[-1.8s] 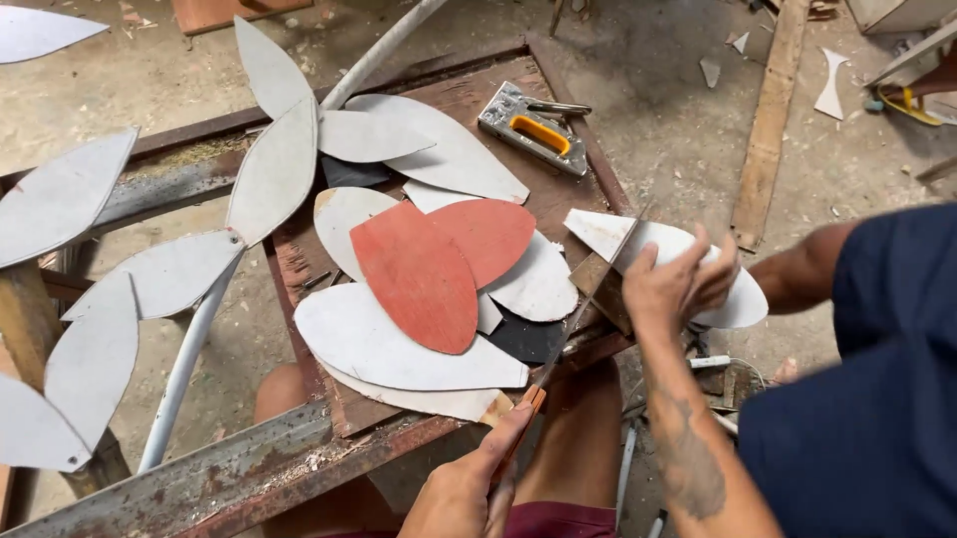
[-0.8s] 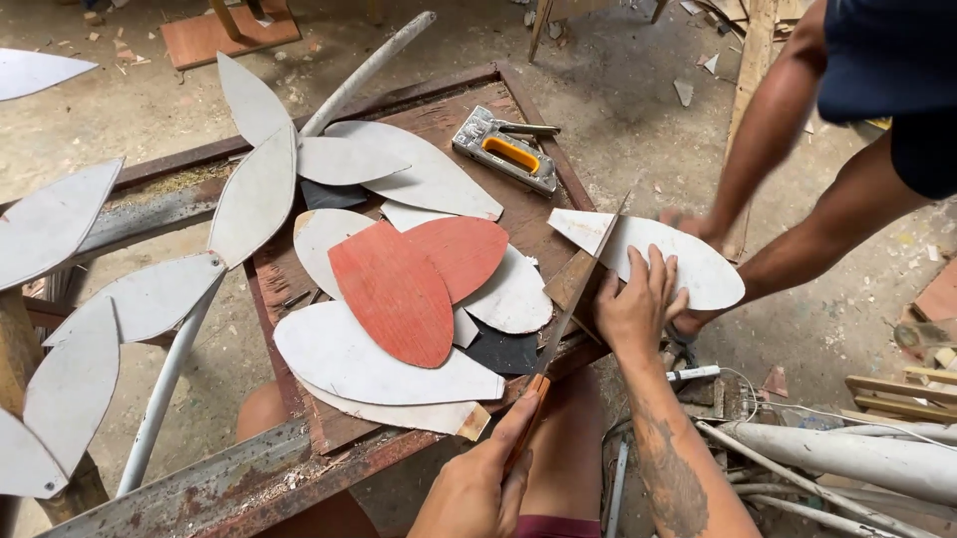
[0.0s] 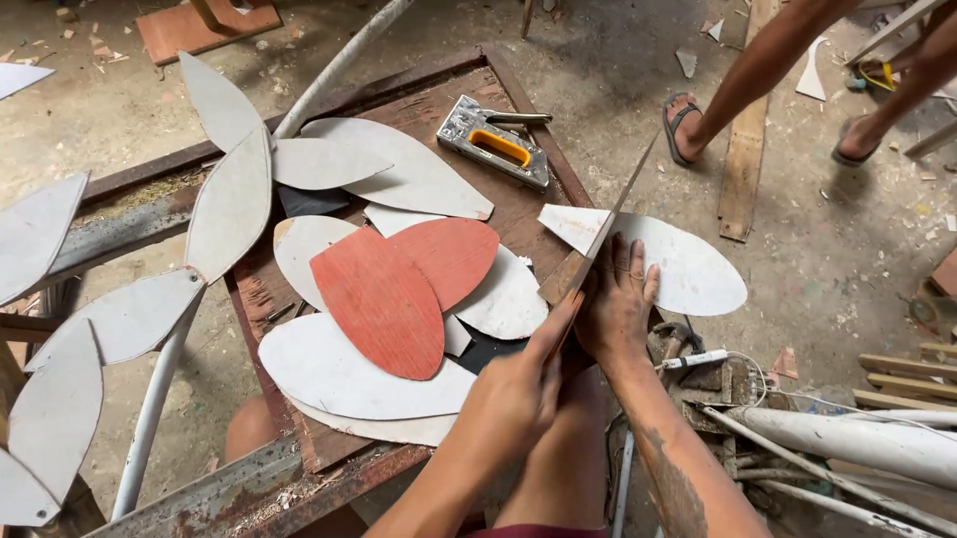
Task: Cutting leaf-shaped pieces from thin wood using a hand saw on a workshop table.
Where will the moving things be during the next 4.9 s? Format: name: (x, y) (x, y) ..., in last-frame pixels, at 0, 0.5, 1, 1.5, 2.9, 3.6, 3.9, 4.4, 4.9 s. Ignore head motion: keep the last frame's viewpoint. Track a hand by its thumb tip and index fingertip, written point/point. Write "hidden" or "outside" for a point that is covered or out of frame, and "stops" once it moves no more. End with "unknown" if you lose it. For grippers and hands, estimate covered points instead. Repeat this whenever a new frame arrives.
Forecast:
hand saw with orange handle: (597, 247) (613, 212) (622, 204) (619, 196) (622, 198) (562, 291) (602, 211) (607, 237) (592, 253)
white leaf-shaped wood piece: (649, 257) (652, 262) (654, 264) (654, 257) (654, 262) (653, 261) (651, 261) (659, 276) (650, 268)
left hand: (550, 372)/(566, 304) (571, 328)/(594, 265) (583, 327)/(602, 248) (580, 327)/(592, 252) (581, 328)/(596, 249) (519, 402)/(535, 333) (560, 329)/(583, 259) (550, 354)/(574, 284) (560, 367)/(573, 294)

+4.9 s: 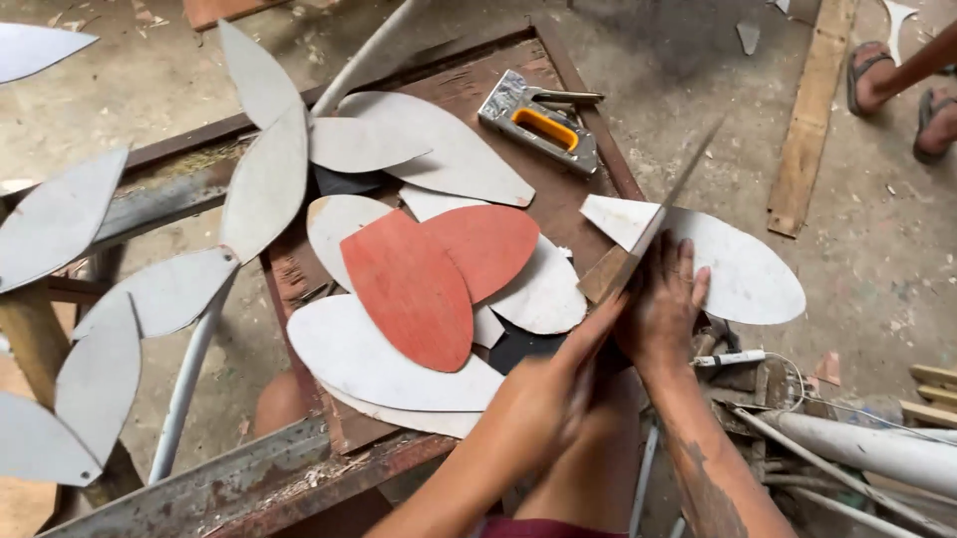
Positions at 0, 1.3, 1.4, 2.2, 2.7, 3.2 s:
hand saw with orange handle: (644, 244) (681, 188) (692, 159) (642, 247) (607, 295) (682, 190)
left hand: (599, 363)/(619, 287) (621, 304)/(651, 233) (636, 279)/(662, 208) (584, 374)/(613, 302) (570, 367)/(594, 305) (629, 293)/(654, 225)

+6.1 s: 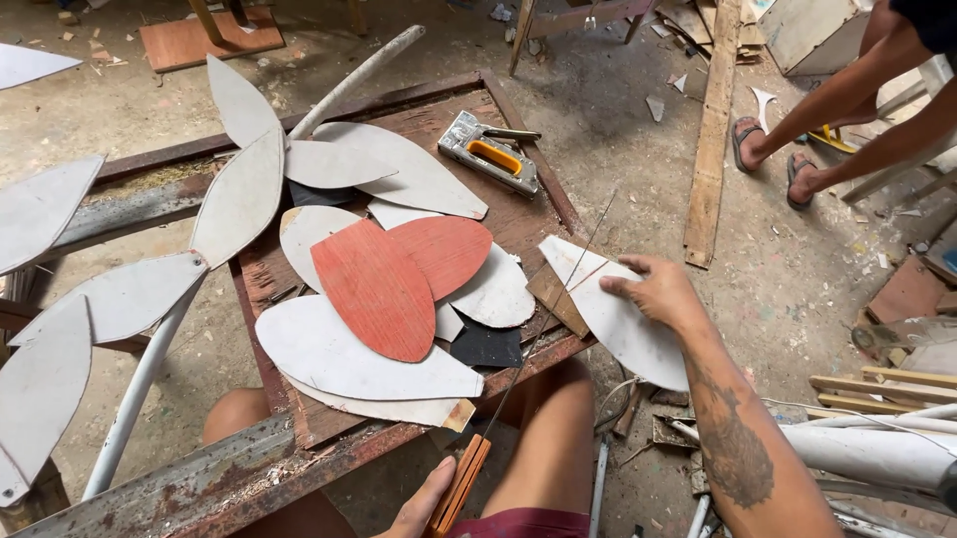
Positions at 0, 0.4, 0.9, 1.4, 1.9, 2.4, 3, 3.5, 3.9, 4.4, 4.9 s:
hand saw with orange handle: (520, 366) (473, 361) (462, 349) (538, 350) (585, 339) (606, 339) (615, 328) (610, 322) (606, 323) (581, 357) (599, 335)
white leaf-shaped wood piece: (621, 314) (620, 302) (574, 271) (555, 265) (570, 271) (561, 273) (561, 271) (557, 267) (553, 269) stops
left hand: (458, 525)/(452, 464) (419, 536)/(403, 460) (404, 530)/(385, 448) (466, 503)/(465, 428) (525, 464)/(525, 401) (541, 463)/(562, 401) (560, 447)/(578, 386) (551, 453)/(567, 392) (551, 452)/(564, 390) (515, 491)/(546, 422) (549, 446)/(581, 376)
right hand: (603, 282)/(619, 260) (651, 284)/(645, 290) (583, 306)/(582, 307) (621, 301)/(666, 311) (621, 305)/(637, 296) (620, 315)/(639, 301) (627, 317)/(639, 296) (619, 297)/(639, 295) (626, 325)/(636, 294) (623, 326)/(622, 310) (625, 315)/(622, 304)

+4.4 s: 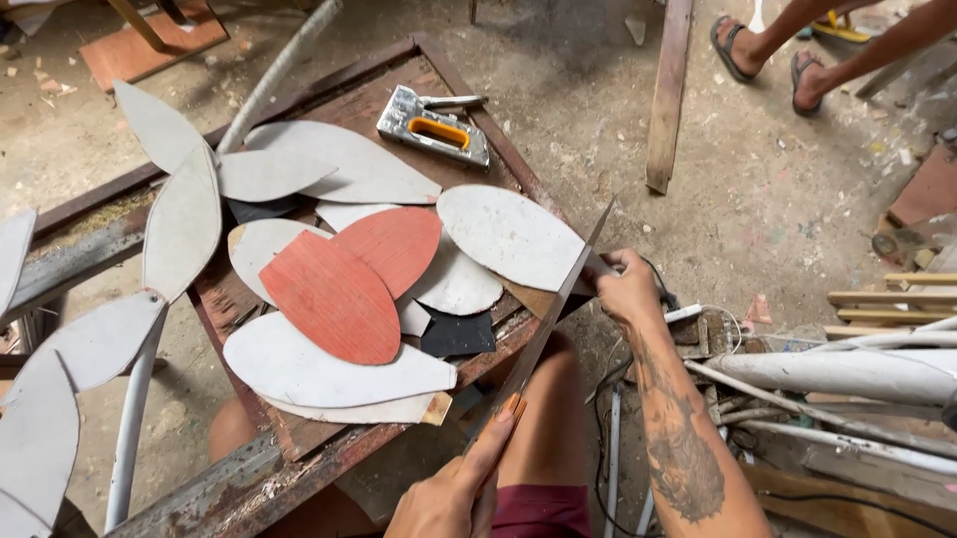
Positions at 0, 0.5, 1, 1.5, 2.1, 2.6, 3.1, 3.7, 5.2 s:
hand saw with orange handle: (543, 332) (556, 308) (584, 258) (587, 255) (616, 209) (614, 217) (611, 199) (597, 261) (549, 317)
left hand: (490, 474)/(512, 404) (516, 427)/(541, 354) (540, 393)/(555, 330) (546, 388)/(563, 317) (568, 327)/(596, 258) (570, 329)/(590, 266) (578, 300)/(587, 242) (542, 383)/(561, 317) (487, 456)/(505, 389)
right hand: (601, 283)/(599, 265) (601, 272)/(598, 259) (599, 264)/(603, 260) (593, 265)/(599, 263) (602, 256)/(604, 258) (597, 271)/(604, 257) (584, 270)/(598, 257) (588, 267)/(602, 254) (596, 264)/(603, 258)

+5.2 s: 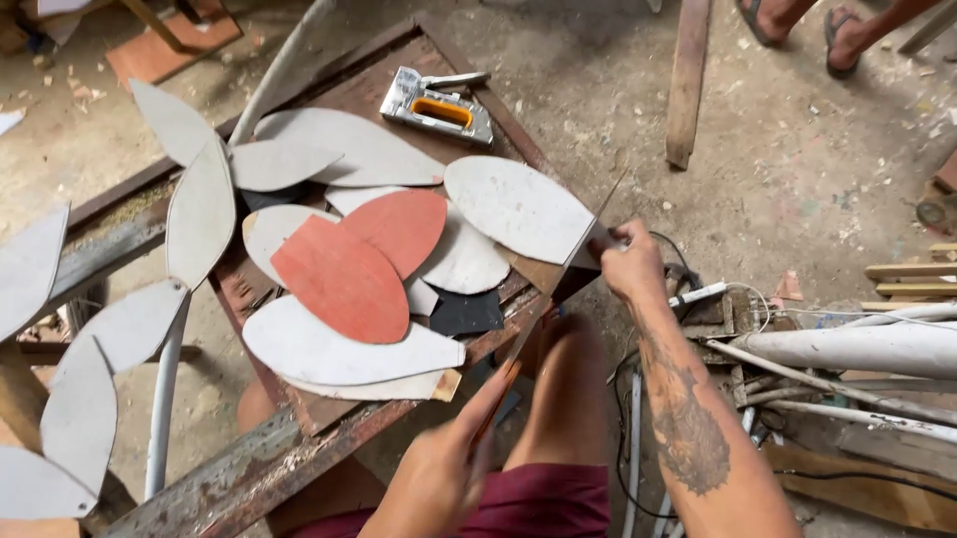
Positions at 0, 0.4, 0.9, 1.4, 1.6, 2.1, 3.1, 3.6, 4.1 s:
hand saw with orange handle: (544, 303) (532, 313) (553, 285) (527, 319) (553, 274) (546, 286) (542, 283) (543, 282) (458, 259)
left hand: (484, 442)/(500, 376) (467, 451)/(482, 383) (493, 407)/(517, 341) (467, 439)/(486, 375) (496, 399)/(521, 331) (488, 394)/(515, 326) (486, 389)/(511, 326) (488, 393)/(503, 331) (443, 390)/(419, 315)
right hand: (597, 249)/(605, 243) (602, 255)/(605, 244) (607, 251)/(617, 235) (603, 237)/(612, 242) (611, 250)/(621, 244) (606, 246)/(624, 241) (595, 237)/(616, 233) (601, 236)/(623, 231) (597, 230)/(604, 245)

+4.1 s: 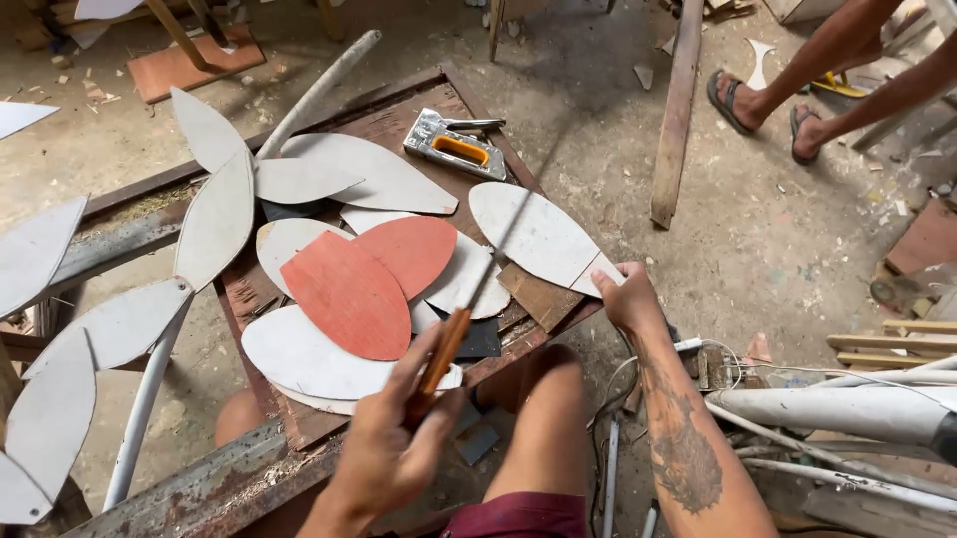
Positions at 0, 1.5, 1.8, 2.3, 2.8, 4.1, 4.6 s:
hand saw with orange handle: (480, 279) (441, 338) (438, 348) (488, 346) (480, 342) (525, 264) (543, 232)
white leaf-shaped wood piece: (543, 239) (597, 261) (582, 266) (582, 284) (573, 279) (597, 276) (600, 280)
left hand: (455, 401)/(439, 328) (398, 517)/(380, 451) (412, 527)/(379, 459) (449, 486)/(438, 422) (448, 474)/(433, 415) (485, 362)/(499, 314) (507, 323)/(520, 274)
right hand: (596, 270)/(602, 285) (634, 234)/(643, 227) (611, 294)/(618, 292) (602, 317)/(605, 320) (550, 252)/(592, 227) (602, 241)/(593, 254) (605, 250)/(595, 255)

